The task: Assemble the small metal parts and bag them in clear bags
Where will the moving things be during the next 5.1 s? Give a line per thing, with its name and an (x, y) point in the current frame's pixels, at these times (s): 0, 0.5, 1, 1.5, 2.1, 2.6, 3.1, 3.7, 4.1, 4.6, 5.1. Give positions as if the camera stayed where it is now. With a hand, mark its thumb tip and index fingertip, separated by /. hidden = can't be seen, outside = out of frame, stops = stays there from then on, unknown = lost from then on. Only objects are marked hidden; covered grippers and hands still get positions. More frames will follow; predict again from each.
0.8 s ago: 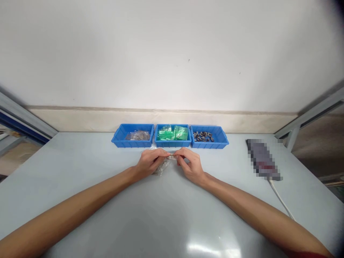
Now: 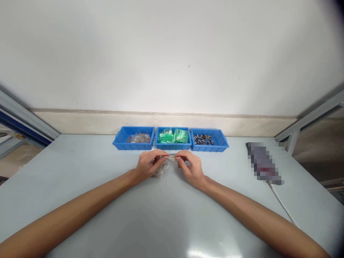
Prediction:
small clear bag of metal parts: (171, 158) (171, 158) (171, 159) (171, 158) (170, 157) (170, 157) (170, 158) (171, 158) (163, 144) (144, 137) hidden
left hand: (165, 158)/(167, 156) (167, 157)/(167, 158) (167, 157)/(167, 158) (168, 158)/(167, 158) (167, 158)/(168, 152) (168, 158)/(168, 153) (168, 158)/(168, 155) (168, 158)/(168, 157) (158, 143)/(159, 141) (144, 135)/(142, 133) (158, 169)/(156, 163)

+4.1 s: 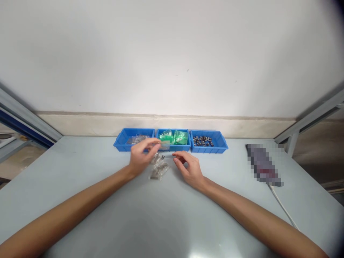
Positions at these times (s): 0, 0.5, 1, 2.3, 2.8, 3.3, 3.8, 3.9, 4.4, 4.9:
small clear bag of metal parts: (163, 145) (145, 139) hidden hidden hidden hidden hidden hidden hidden hidden
small clear bag of metal parts: (162, 169) (162, 169) (163, 167) (173, 154) (173, 154) (173, 154) (170, 155) (170, 155) (171, 154) (171, 152)
left hand: (158, 145)/(159, 143) (144, 137)/(143, 135) (158, 170)/(156, 164) unknown

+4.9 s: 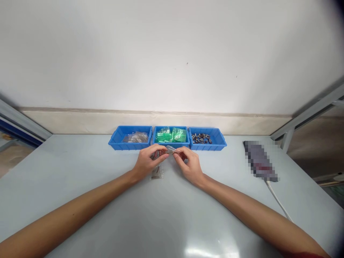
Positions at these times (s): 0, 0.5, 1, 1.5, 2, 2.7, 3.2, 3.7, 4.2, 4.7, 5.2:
left hand: (168, 155)/(167, 152) (161, 149)/(164, 147) (162, 149)/(164, 152) (169, 156)/(168, 156) (168, 156)/(168, 158) (167, 156)/(168, 156) (168, 156)/(167, 157) (168, 156)/(168, 155) stops

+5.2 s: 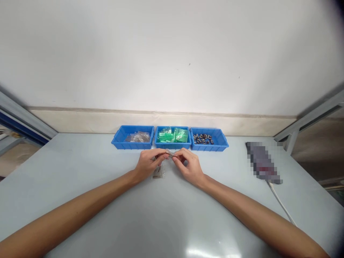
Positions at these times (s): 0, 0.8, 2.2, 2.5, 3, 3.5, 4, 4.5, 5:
small clear bag of metal parts: (170, 153) (170, 152) (171, 151) (171, 153) (171, 154) (172, 154) (172, 155) (171, 156) (143, 126)
left hand: (167, 155)/(169, 156) (168, 155)/(167, 159) (168, 155)/(168, 155) (168, 156)/(169, 158) (168, 156)/(168, 156) (168, 156)/(169, 157) (168, 157)/(169, 157) (168, 157)/(168, 158) (145, 125)/(144, 125)

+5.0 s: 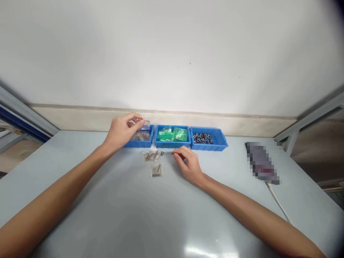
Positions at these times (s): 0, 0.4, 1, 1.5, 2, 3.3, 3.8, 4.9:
small clear bag of metal parts: (143, 125) (142, 135) hidden hidden hidden hidden hidden hidden
small clear bag of metal parts: (156, 171) (156, 171) (163, 160) (168, 152) (172, 153) (172, 154) (171, 154) (171, 157)
left hand: (145, 123)/(144, 124) (142, 129)/(138, 127) (158, 167)/(159, 169) (165, 150)/(169, 152) (172, 156)/(172, 155) (170, 155)/(169, 155) (169, 155)/(169, 153) (169, 156)/(171, 156)

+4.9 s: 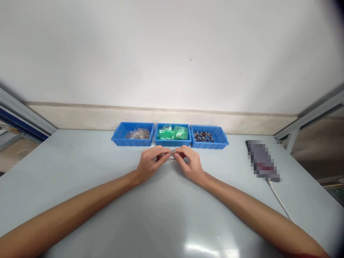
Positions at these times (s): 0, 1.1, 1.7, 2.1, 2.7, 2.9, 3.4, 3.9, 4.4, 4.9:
small clear bag of metal parts: (171, 156) (172, 155) (171, 156) (169, 156) (142, 117) (142, 132) hidden hidden hidden hidden
small clear bag of metal parts: (153, 153) (153, 153) (153, 153) (153, 153) (153, 153) (153, 153) (157, 154) (164, 147) (173, 149) (173, 147)
left hand: (170, 155)/(171, 155) (168, 153)/(169, 151) (168, 154)/(170, 153) (166, 152)/(168, 151) (141, 118)/(139, 114) (142, 122)/(141, 118) (155, 155)/(152, 156) (161, 146)/(163, 149) (169, 153)/(170, 151) (169, 152)/(169, 151)

